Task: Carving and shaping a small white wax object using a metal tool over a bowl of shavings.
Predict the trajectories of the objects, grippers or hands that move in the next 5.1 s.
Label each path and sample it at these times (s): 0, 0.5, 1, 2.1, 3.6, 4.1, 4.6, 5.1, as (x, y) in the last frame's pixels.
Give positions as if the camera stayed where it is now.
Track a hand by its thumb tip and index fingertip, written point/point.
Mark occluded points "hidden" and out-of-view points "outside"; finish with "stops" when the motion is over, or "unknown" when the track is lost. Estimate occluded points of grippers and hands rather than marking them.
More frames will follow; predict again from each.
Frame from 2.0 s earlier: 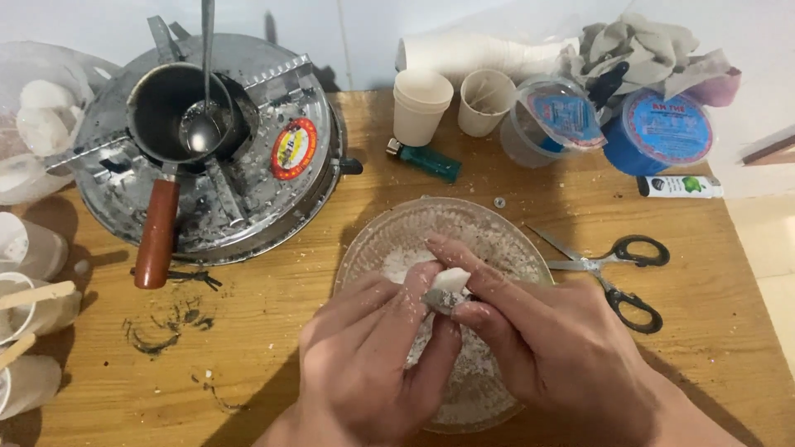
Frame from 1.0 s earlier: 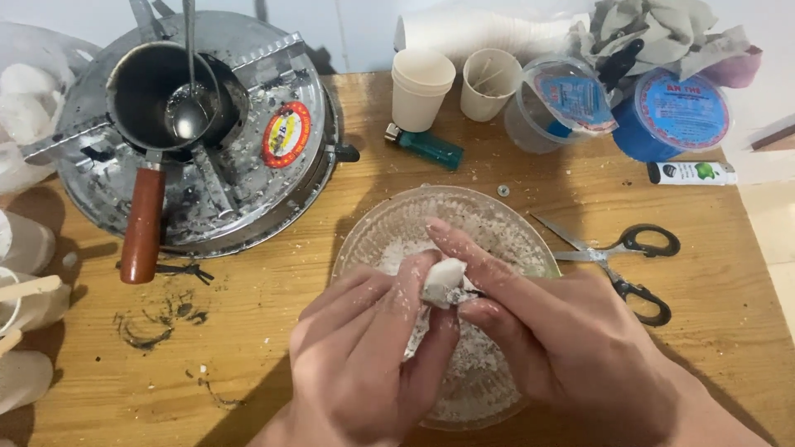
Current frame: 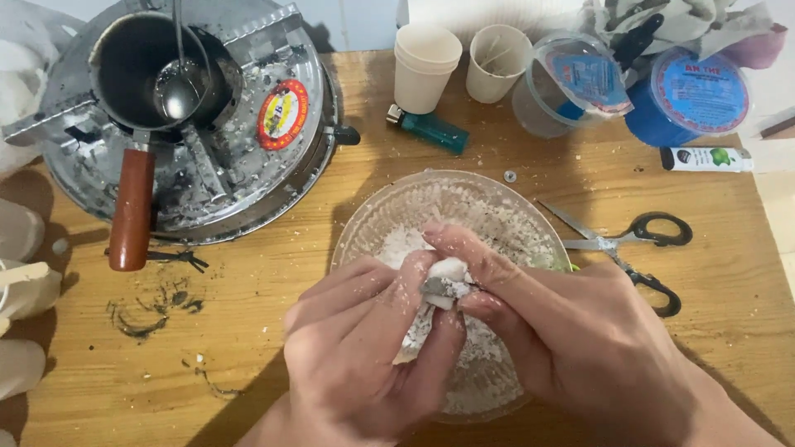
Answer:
small white wax piece: (447, 276) (445, 279) (457, 283) (447, 291) (437, 283) (441, 274) (433, 265) (432, 258)
metal craft knife: (452, 288) (453, 290) (477, 303) (466, 292) (442, 266) (441, 279) (481, 296) (477, 278)
left hand: (452, 298)/(430, 262) (452, 299)/(433, 268) (458, 318)/(460, 259) (452, 308)/(443, 269) (447, 289)/(431, 260) (442, 291)/(425, 258) (430, 288)/(416, 245) (424, 274)/(421, 235)
right hand: (476, 296)/(446, 229) (485, 306)/(449, 243) (492, 309)/(464, 231) (486, 304)/(447, 237) (472, 289)/(441, 233) (471, 294)/(438, 237) (463, 320)/(447, 220) (473, 288)/(520, 282)

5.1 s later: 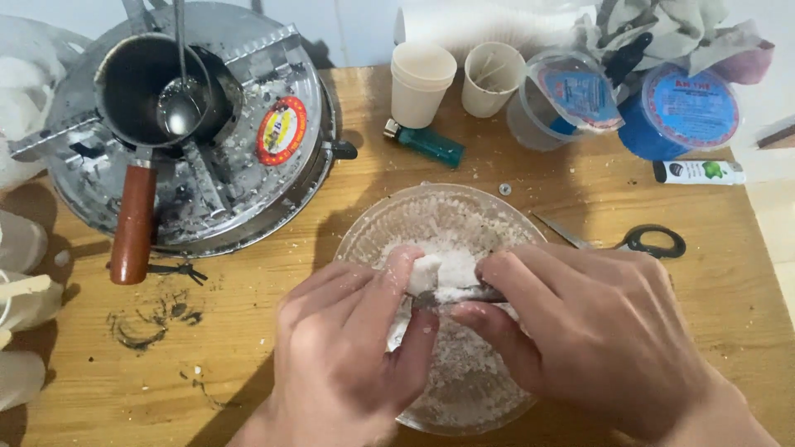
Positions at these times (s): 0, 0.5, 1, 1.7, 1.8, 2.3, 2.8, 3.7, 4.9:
small white wax piece: (425, 274) (424, 284) (426, 284) (442, 317) (445, 318) (448, 328) (447, 336) (443, 346) (434, 304)
metal craft knife: (470, 294) (495, 312) (496, 314) (469, 330) (467, 332) (448, 341) (467, 349) (463, 364) (483, 303)
left hand: (417, 290)/(414, 253) (417, 291)/(413, 256) (421, 305)/(420, 262) (462, 340)/(432, 289) (457, 337)/(433, 299) (459, 349)/(439, 329) (454, 366)/(445, 343) (467, 377)/(479, 389) (437, 321)/(438, 278)
right hand: (465, 304)/(511, 298) (472, 326)/(557, 312) (469, 332)/(458, 269) (455, 343)/(431, 267) (463, 344)/(430, 270) (473, 340)/(432, 280) (490, 340)/(445, 279) (490, 348)/(434, 287) (477, 325)/(444, 247)

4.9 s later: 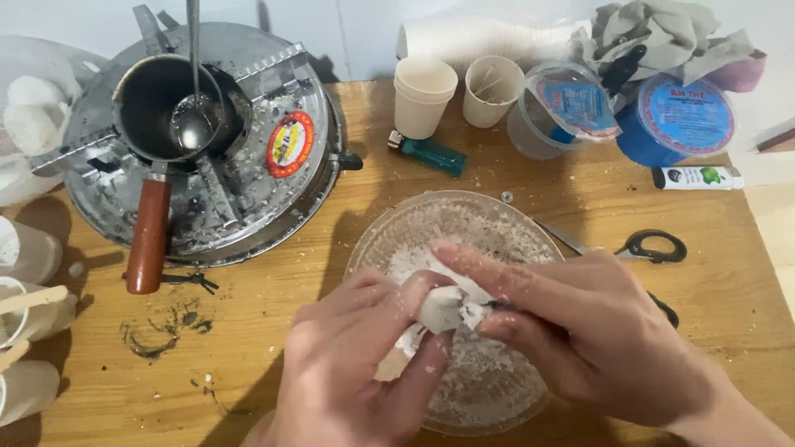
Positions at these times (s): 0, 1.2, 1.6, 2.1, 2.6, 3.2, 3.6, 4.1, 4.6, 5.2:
small white wax piece: (440, 308) (436, 304) (439, 305) (440, 307) (441, 319) (446, 314) (439, 314) (442, 294) (454, 313) (456, 315)
metal craft knife: (487, 307) (466, 314) (436, 320) (463, 310) (433, 303) (448, 317) (435, 297) (469, 285) (474, 326) (480, 316)
left hand: (443, 324)/(443, 282) (456, 331)/(426, 279) (461, 329)/(430, 284) (461, 331)/(428, 287) (449, 335)/(436, 324) (456, 335)/(437, 298) (453, 327)/(428, 287) (461, 321)/(473, 297) (478, 345)/(486, 363) (489, 341)/(490, 371)
right hand: (482, 328)/(448, 252) (464, 335)/(431, 253) (459, 316)/(425, 260) (468, 330)/(431, 256) (466, 314)/(440, 289) (475, 327)/(434, 280) (464, 311)/(431, 272) (505, 300)/(448, 272) (495, 332)/(450, 282) (503, 329)/(446, 272)

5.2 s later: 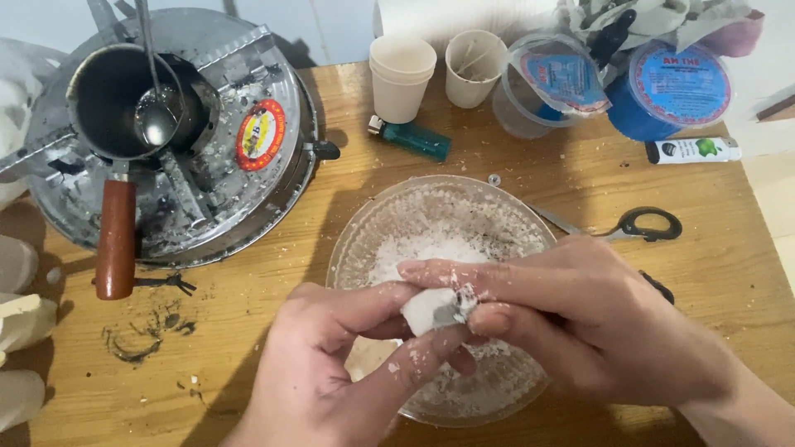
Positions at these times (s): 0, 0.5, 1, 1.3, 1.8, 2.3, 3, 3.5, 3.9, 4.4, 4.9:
small white wax piece: (429, 310) (430, 334) (424, 312) (431, 302) (408, 279) (429, 271) (429, 283) (439, 292) (437, 296) (437, 299) (431, 286)
metal craft knife: (457, 309) (453, 348) (445, 310) (450, 291) (437, 289) (444, 268) (448, 295) (446, 315) (436, 313) (426, 282) (449, 301)
left hand: (461, 338)/(467, 367) (474, 364)/(489, 376) (459, 332)/(463, 351) (447, 313)/(453, 290) (413, 287)/(402, 247) (443, 310)/(431, 254) (435, 304)/(428, 287) (441, 303)/(433, 281) (435, 303)/(428, 289) (440, 295)/(427, 311) (423, 295)/(418, 266)
right hand: (481, 323)/(421, 265) (489, 344)/(421, 295) (454, 319)/(407, 276) (475, 300)/(421, 264) (457, 301)/(414, 239) (468, 281)/(431, 229) (459, 311)/(415, 234) (463, 320)/(420, 251) (458, 315)/(418, 256) (452, 299)/(414, 259) (466, 311)/(418, 247)

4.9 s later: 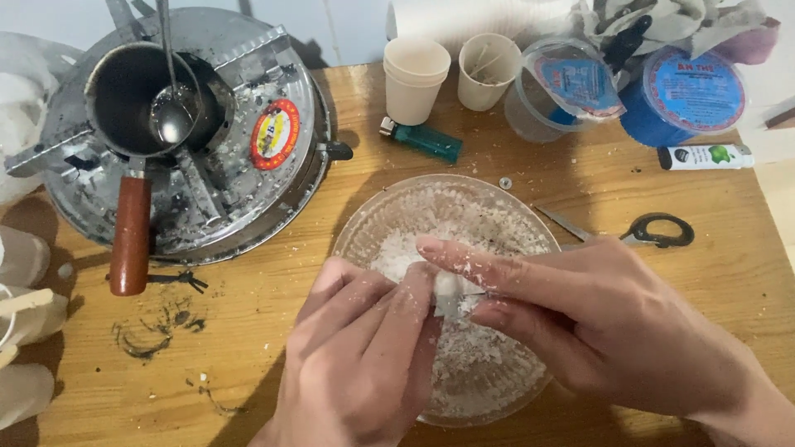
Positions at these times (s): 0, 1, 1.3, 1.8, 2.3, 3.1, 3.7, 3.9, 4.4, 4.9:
metal craft knife: (462, 303) (450, 297) (447, 303) (432, 281) (450, 296) (439, 271) (469, 290) (468, 281) (450, 293) (449, 301)
left hand: (439, 297)/(433, 268) (436, 286)/(432, 265) (431, 286)/(427, 269) (434, 289)/(421, 339) (432, 283)/(422, 259) (448, 301)/(438, 281) (437, 291)/(425, 253) (453, 293)/(433, 251) (436, 286)/(429, 250) (423, 292)/(434, 270)
right hand: (479, 314)/(432, 249) (473, 311)/(436, 231) (470, 318)/(426, 258) (454, 297)/(430, 262) (476, 314)/(430, 244) (463, 289)/(431, 248) (479, 308)/(439, 249) (477, 300)/(444, 241) (470, 300)/(437, 237) (469, 313)/(429, 238)

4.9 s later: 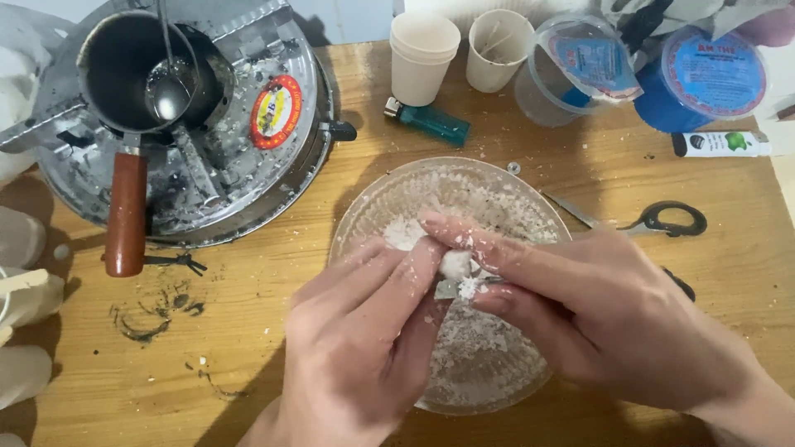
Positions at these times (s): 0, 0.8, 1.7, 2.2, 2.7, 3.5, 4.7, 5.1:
small white wax piece: (456, 264) (458, 272) (443, 260) (439, 256) (438, 255) (445, 254) (447, 257) (445, 261)
metal craft knife: (457, 289) (447, 245) (435, 283) (429, 279) (428, 272) (466, 271) (453, 277) (431, 267)
left hand: (432, 280)/(443, 257) (460, 280)/(446, 273) (431, 277)/(432, 251) (425, 277)/(426, 241) (430, 270)/(435, 263) (443, 271)/(436, 264) (445, 274)/(435, 242) (443, 285)/(432, 289)
right hand: (478, 302)/(437, 224) (485, 269)/(456, 246) (464, 292)/(434, 225) (462, 289)/(441, 223) (460, 285)/(437, 218) (478, 291)/(438, 208) (472, 293)/(430, 220) (460, 284)/(441, 272)

